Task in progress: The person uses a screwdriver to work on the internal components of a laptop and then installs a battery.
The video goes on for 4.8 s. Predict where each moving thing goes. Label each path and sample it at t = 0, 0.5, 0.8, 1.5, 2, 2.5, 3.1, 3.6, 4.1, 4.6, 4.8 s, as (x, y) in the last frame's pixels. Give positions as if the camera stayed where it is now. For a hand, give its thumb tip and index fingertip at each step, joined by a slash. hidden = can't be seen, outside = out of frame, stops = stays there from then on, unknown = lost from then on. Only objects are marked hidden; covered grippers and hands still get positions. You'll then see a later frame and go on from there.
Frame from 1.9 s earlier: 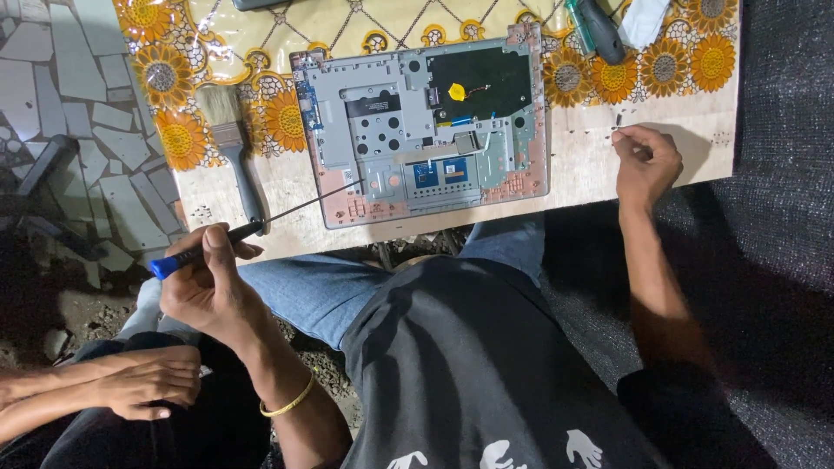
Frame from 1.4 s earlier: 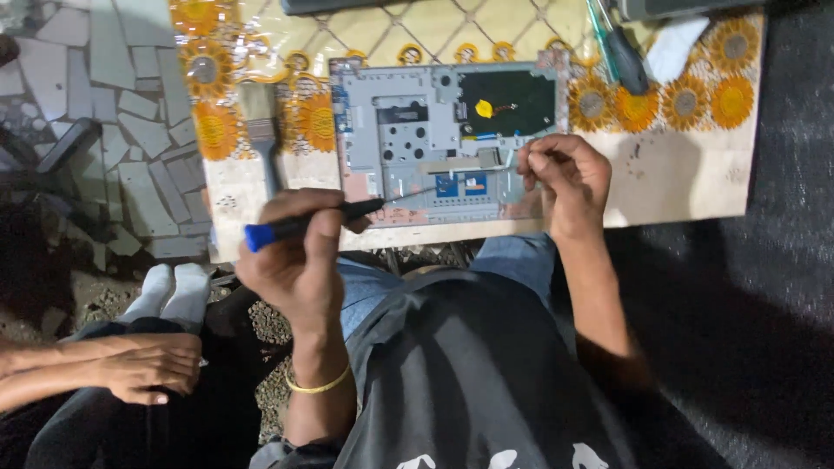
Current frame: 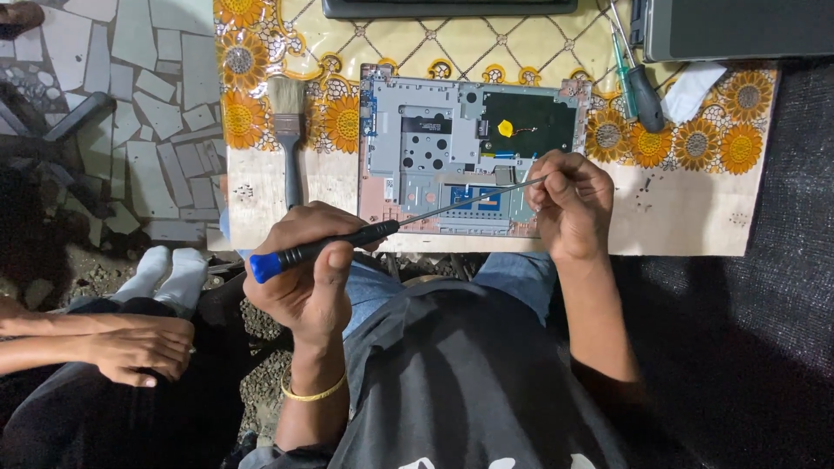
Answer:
black screwdriver with blue cap: (380, 231) (384, 221) (309, 165) (300, 32) (323, 36) (349, 14) (388, 6) outside (352, 7) (366, 8) (365, 3)
left hand: (340, 244)/(345, 226) (378, 241)/(373, 229) (296, 168)/(304, 162) (331, 21)/(317, 35) (352, 32)/(337, 38) (362, 40)/(342, 4) (383, 31)/(367, 14) (380, 23)/(371, 10) (366, 33)/(370, 26) (370, 34)/(375, 13) (371, 33)/outside
right hand: (550, 173)/(547, 175) (479, 131)/(468, 132) (414, 111)/(384, 144) (388, 96)/(398, 80) (389, 98)/(399, 81) (329, 16)/outside outside/(386, 12) outside (337, 17)/outside (350, 19)/outside (355, 9)/outside

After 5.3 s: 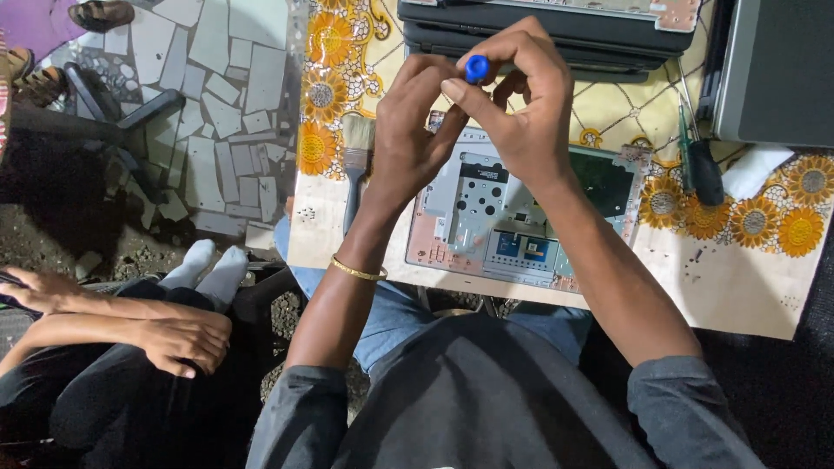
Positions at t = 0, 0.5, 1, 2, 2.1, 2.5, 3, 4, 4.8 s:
black screwdriver with blue cap: (474, 73) (377, 94) (563, 276) (527, 313) (511, 312) (461, 311) (453, 309) (364, 304) (383, 282)
left hand: (460, 97)/(463, 86) (390, 97)/(382, 84) (552, 285)/(559, 277) (510, 330)/(516, 318) (497, 328)/(501, 317) (449, 329)/(451, 318) (437, 325)/(439, 313) (352, 325)/(353, 304) (391, 275)/(393, 270)
right hand: (448, 82)/(466, 68) (563, 98)/(567, 75) (715, 306)/(712, 306) (626, 244)/(620, 239) (611, 234)/(605, 230) (570, 223)/(560, 223) (555, 228)/(545, 228) (483, 221)/(472, 208) (451, 229)/(446, 205)

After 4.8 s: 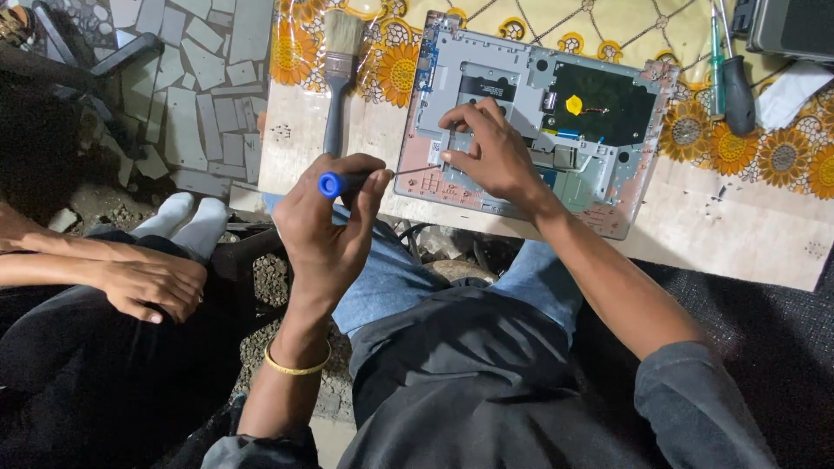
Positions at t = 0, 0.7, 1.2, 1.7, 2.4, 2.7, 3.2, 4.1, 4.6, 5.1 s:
black screwdriver with blue cap: (369, 179) (416, 141) (452, 136) (448, 133) (462, 121) (465, 137) (422, 188) (386, 246) (337, 237) (417, 209)
black L-shaped Lenovo laptop battery: hidden hidden hidden hidden hidden hidden hidden outside outside (489, 150)
left hand: (378, 169)/(381, 165) (423, 146)/(420, 127) (466, 152)/(448, 133) (456, 138)/(449, 119) (459, 151)/(457, 111) (460, 144)/(465, 121) (418, 195)/(427, 166) (367, 270)/(374, 246) (303, 253)/(328, 232) (442, 199)/(445, 196)
right hand: (450, 157)/(445, 129) (471, 129)/(463, 86) (418, 124)/(447, 114) (422, 135)/(424, 102) (435, 135)/(449, 113) (441, 144)/(440, 111) (470, 197)/(481, 127) outside outside (470, 232)/(506, 190)

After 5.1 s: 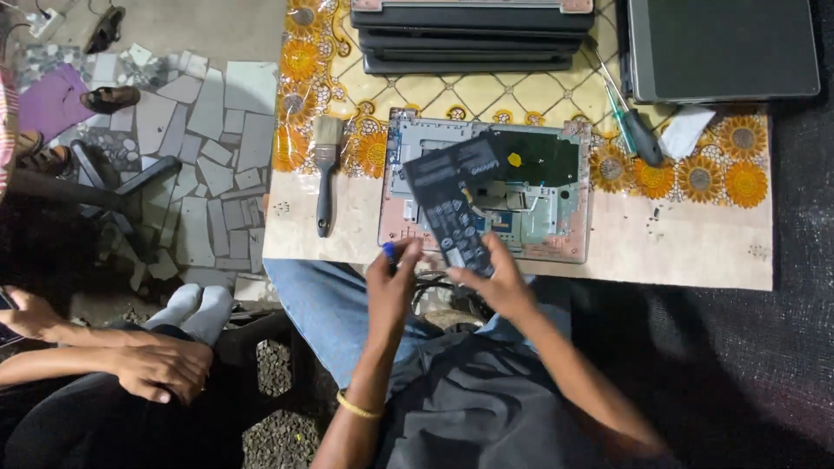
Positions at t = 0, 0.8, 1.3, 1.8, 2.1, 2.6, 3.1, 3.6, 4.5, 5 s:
black screwdriver with blue cap: (395, 255) (425, 283) (410, 252) (411, 256) (419, 257) (417, 265) (424, 274) (413, 281) (407, 259) (410, 260)
black L-shaped Lenovo laptop battery: (451, 202) (438, 212) (474, 204) (467, 203) stops
left hand: (414, 244)/(419, 243) (450, 265)/(435, 249) (437, 241)/(424, 224) (439, 241)/(419, 222) (446, 243)/(433, 224) (446, 247)/(446, 239) (463, 250)/(461, 227) (459, 259)/(442, 226) (452, 241)/(452, 209) (457, 237)/(453, 213)
right hand: (444, 272)/(472, 234) (509, 236)/(515, 238) (550, 216)/(543, 217) (535, 211)/(527, 224) (533, 223)/(545, 214) (528, 232)/(546, 195) (522, 222)/(531, 199) (480, 241)/(487, 207) (542, 219)/(561, 202) (542, 225)/(543, 206)

